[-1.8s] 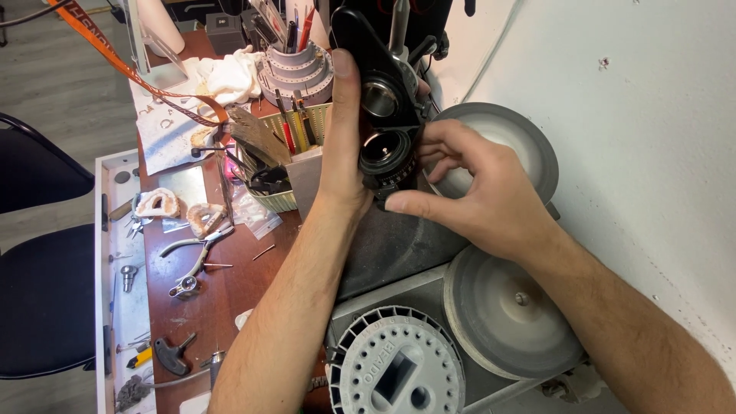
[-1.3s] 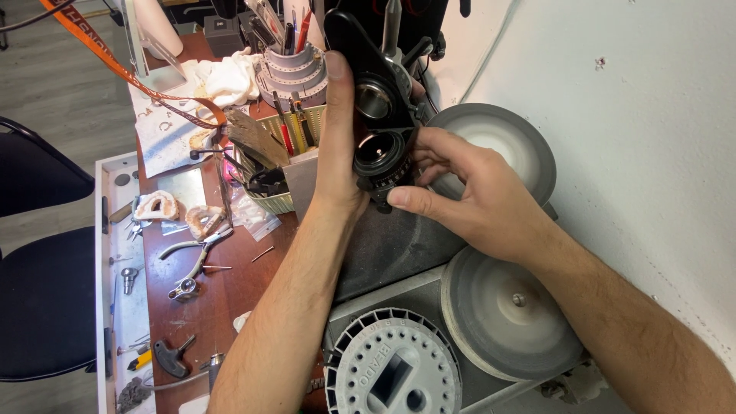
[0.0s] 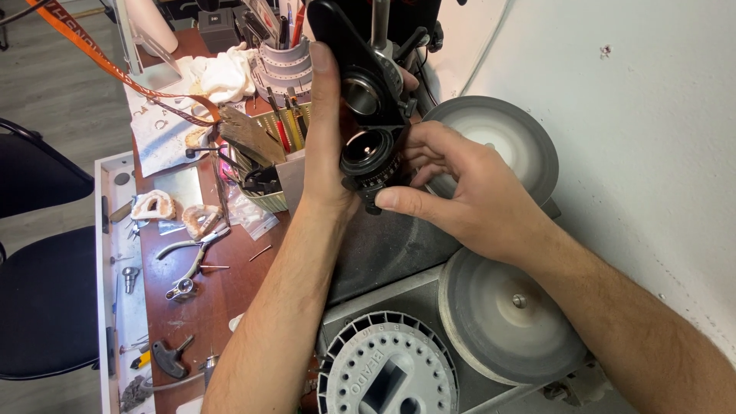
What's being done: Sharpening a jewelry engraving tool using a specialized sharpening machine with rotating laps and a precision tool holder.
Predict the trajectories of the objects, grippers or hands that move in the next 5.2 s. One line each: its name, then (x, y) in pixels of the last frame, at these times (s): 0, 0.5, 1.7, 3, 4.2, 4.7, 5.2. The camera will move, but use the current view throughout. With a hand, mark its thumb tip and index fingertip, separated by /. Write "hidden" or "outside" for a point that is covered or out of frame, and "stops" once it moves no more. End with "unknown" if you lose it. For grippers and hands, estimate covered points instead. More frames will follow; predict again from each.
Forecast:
black graver sharpening fixture with angle dials and metal rod: (371, 120) (370, 119) (368, 118) (361, 121) (387, 136) (402, 137) (405, 141)
left hand: (316, 48)/(413, 86) (315, 52)/(410, 88) (313, 50)/(411, 90) (325, 44)/(415, 84) (331, 115)/(362, 113) (340, 125)/(380, 87) (353, 128)/(379, 82)
right hand: (382, 198)/(381, 151) (382, 194)/(374, 160) (394, 178)/(393, 194) (461, 115)/(424, 128) (434, 130)/(428, 134) (427, 154)/(436, 119) (425, 155)/(427, 126)

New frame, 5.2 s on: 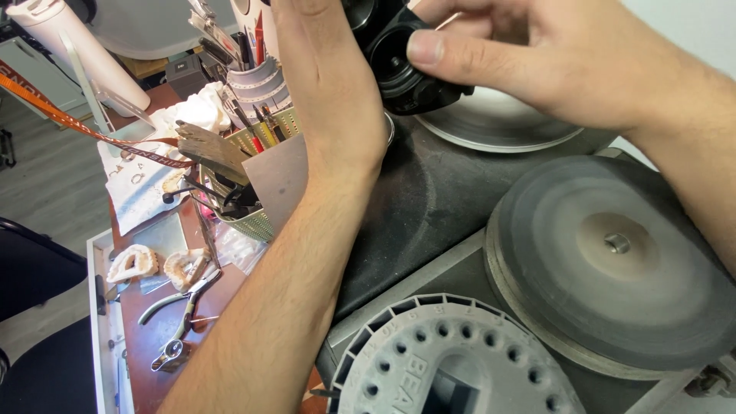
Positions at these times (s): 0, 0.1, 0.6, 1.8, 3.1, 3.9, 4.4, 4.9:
black graver sharpening fixture with angle dials and metal rod: (391, 34) (388, 34) (364, 24) (373, 19) (337, 19) (356, 33) (357, 34) (370, 9)
left hand: outside outside outside outside outside outside outside outside/(274, 8)
right hand: (425, 51)/(417, 24) (419, 53)/(420, 53) (396, 143)/(391, 55) (377, 135)/(415, 69) (381, 21)/(391, 6) (386, 29)/(409, 10) (394, 10)/outside outside

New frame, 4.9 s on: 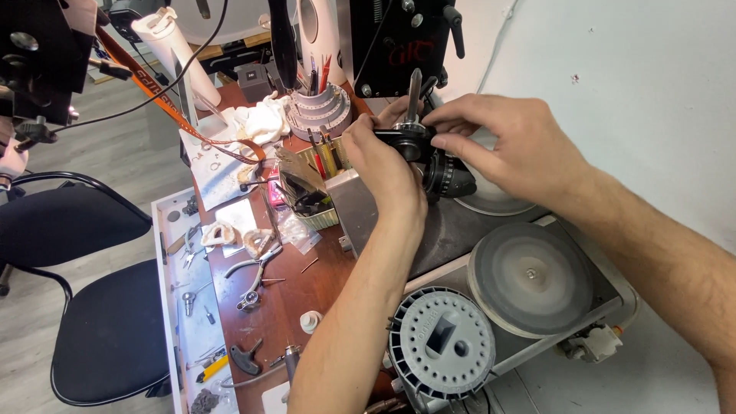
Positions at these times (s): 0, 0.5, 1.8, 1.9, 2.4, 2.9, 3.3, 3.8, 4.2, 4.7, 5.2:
black graver sharpening fixture with angle dials and metal rod: (422, 149) (418, 151) (423, 152) (422, 152) (421, 153) (425, 155) (415, 163) (410, 179) (409, 177) (395, 178) (393, 181)
left hand: (364, 113)/(370, 124) (366, 129)/(368, 126) (370, 126)/(372, 121) (369, 125)/(372, 120) (370, 125)/(374, 123) (374, 124)/(376, 124) (371, 127)/(376, 129) (372, 141)/(377, 140) (377, 135)/(382, 136) (394, 127)/(409, 130) (392, 127)/(406, 130)
right hand: (432, 140)/(426, 120) (430, 138)/(418, 124) (429, 134)/(422, 121) (430, 135)/(422, 122) (424, 135)/(437, 120) (461, 123)/(442, 110) (499, 140)/(479, 138) (452, 185)/(433, 182) (448, 196)/(428, 185) (442, 214)/(408, 195) (438, 216)/(407, 196)

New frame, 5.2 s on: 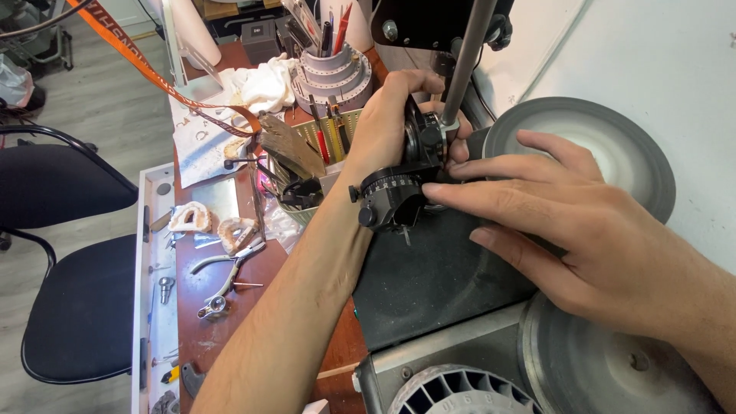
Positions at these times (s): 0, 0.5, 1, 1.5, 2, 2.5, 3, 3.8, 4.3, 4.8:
black graver sharpening fixture with angle dials and metal rod: (412, 168) (396, 197) (400, 176) (401, 188) (409, 207) (405, 208) (406, 210) (399, 206) stops
left hand: (419, 81)/(441, 91) (415, 81)/(447, 92) (415, 63)/(444, 81) (350, 142)/(376, 152) (388, 203)/(357, 220) (382, 201)/(401, 207) (379, 206)/(409, 207) (367, 201)/(359, 216) (356, 192)/(360, 222) (366, 212)/(359, 221)
right hand: (483, 235)/(433, 194) (378, 267)/(371, 172) (411, 167)/(408, 146) (423, 185)/(420, 154) (420, 184)/(428, 171) (411, 183)/(423, 173) (409, 186)/(421, 169) (406, 172)/(428, 169) stops

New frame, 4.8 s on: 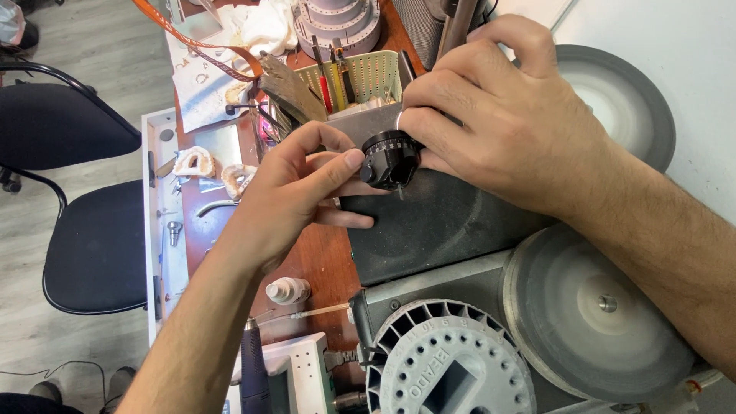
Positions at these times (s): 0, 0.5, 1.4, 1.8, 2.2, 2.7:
black graver sharpening fixture with angle dials and metal rod: (392, 154) (394, 154) (407, 139) (421, 146) (418, 144) (436, 144)
left hand: (358, 157)/(352, 165) (361, 153)/(355, 176) (370, 137)/(364, 149) (431, 162)/(403, 179) (418, 103)/(413, 61) (466, 120)/(452, 105)
right hand: (398, 117)/(423, 116) (403, 116)/(420, 117) (474, 141)/(454, 115) (482, 116)/(452, 108) (503, 130)/(487, 99) (595, 98)/(570, 89)

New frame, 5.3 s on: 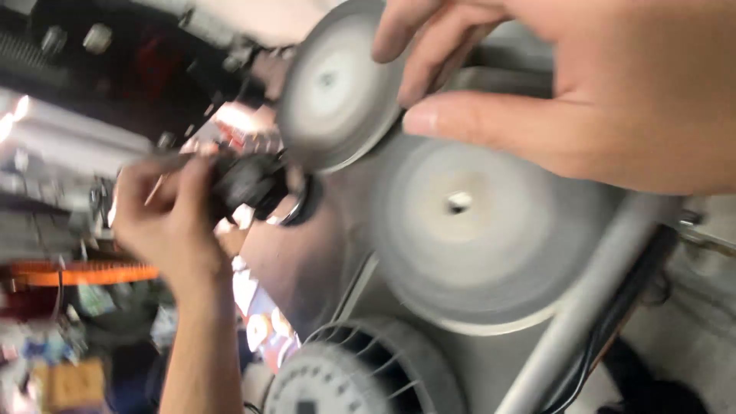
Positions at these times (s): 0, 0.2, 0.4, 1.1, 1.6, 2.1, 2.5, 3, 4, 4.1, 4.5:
black graver sharpening fixture with angle dials and metal rod: (239, 184) (216, 173) (211, 204) (244, 212) (234, 210) (231, 213) (229, 212) (230, 207) (233, 213) stops
left hand: (197, 159)/(183, 173) (185, 147)/(147, 183) (187, 178)/(158, 205) (231, 218)/(218, 193) (221, 214)/(212, 205) (218, 217)/(204, 217) (225, 212)/(208, 223) (222, 212)/(206, 224) (211, 224)/(189, 243) stops
right hand: (453, 199)/(398, 66) (263, 255)/(160, 135) (261, 260)/(184, 164) (273, 255)/(209, 184) (272, 246)/(206, 181) (281, 238)/(203, 183) (248, 231)/(219, 190) (218, 188)/(227, 193) (197, 162)/(185, 167) (197, 136)/(178, 148) (237, 174)/(212, 191)

